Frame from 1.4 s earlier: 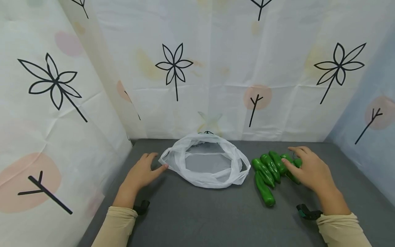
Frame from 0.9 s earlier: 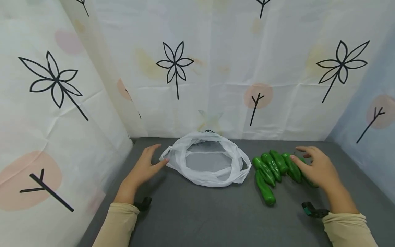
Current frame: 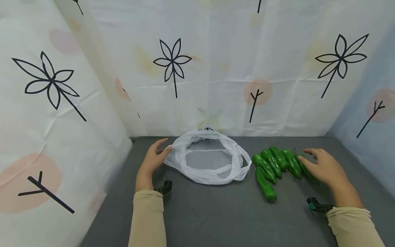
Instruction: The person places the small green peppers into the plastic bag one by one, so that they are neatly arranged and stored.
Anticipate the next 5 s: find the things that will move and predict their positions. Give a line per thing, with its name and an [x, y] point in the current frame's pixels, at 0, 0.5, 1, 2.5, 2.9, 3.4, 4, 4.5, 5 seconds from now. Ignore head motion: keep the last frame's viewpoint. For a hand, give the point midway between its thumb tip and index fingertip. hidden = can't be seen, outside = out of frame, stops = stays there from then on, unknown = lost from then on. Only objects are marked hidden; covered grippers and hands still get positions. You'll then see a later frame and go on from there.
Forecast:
small green pepper: [307, 169] [307, 169] [307, 169] [305, 168] [305, 168] [307, 168] [307, 165] [298, 161] [290, 159]
right hand: [303, 155] [304, 157] [305, 159] [304, 163] [304, 163] [307, 163] [308, 160] [300, 155] [292, 153]

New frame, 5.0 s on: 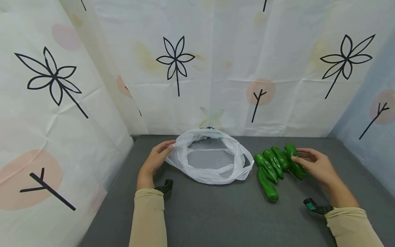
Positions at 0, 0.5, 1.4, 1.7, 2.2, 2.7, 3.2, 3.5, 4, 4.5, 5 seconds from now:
small green pepper: [294, 160] [286, 157] [266, 152] [258, 151] [232, 150] [209, 152] [201, 153] [201, 154] [202, 155] stops
right hand: [294, 154] [286, 153] [267, 145] [258, 143] [232, 143] [207, 146] [199, 146] [200, 148] stops

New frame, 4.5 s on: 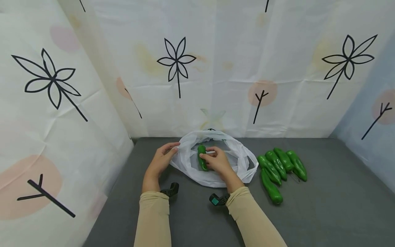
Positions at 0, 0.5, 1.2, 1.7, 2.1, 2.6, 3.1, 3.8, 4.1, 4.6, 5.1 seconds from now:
right hand: [201, 153] [201, 153] [203, 151] [215, 138] [247, 137] [272, 140] [275, 143] [286, 144] [293, 145] [301, 149] [301, 152]

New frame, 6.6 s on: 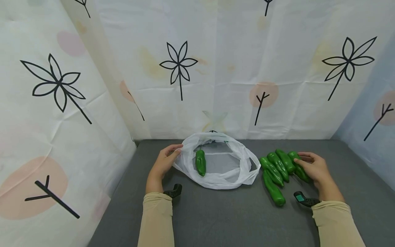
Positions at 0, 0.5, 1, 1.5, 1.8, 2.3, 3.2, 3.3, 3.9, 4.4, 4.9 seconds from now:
small green pepper: [299, 167] [299, 164] [296, 159] [291, 155] [287, 155] [278, 156] [269, 156] [268, 155] [252, 158] [228, 156] [215, 160]
right hand: [299, 156] [301, 153] [298, 147] [292, 143] [289, 143] [279, 143] [269, 144] [268, 144] [250, 147] [228, 147] [214, 151]

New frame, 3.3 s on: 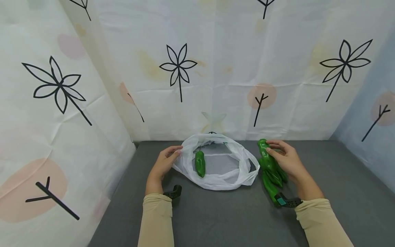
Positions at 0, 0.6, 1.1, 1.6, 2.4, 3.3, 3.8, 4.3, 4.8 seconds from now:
small green pepper: [267, 156] [251, 158] [228, 157] [214, 161] [210, 163] stops
right hand: [267, 144] [249, 148] [227, 148] [214, 152] [208, 156] [210, 156] [210, 156] [211, 149] [228, 140]

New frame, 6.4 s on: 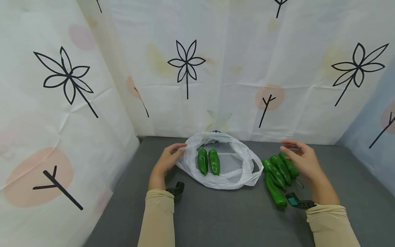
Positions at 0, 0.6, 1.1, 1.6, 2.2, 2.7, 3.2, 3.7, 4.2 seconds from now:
right hand: [282, 145] [291, 149] [293, 153] [293, 155] [291, 158] [290, 159] stops

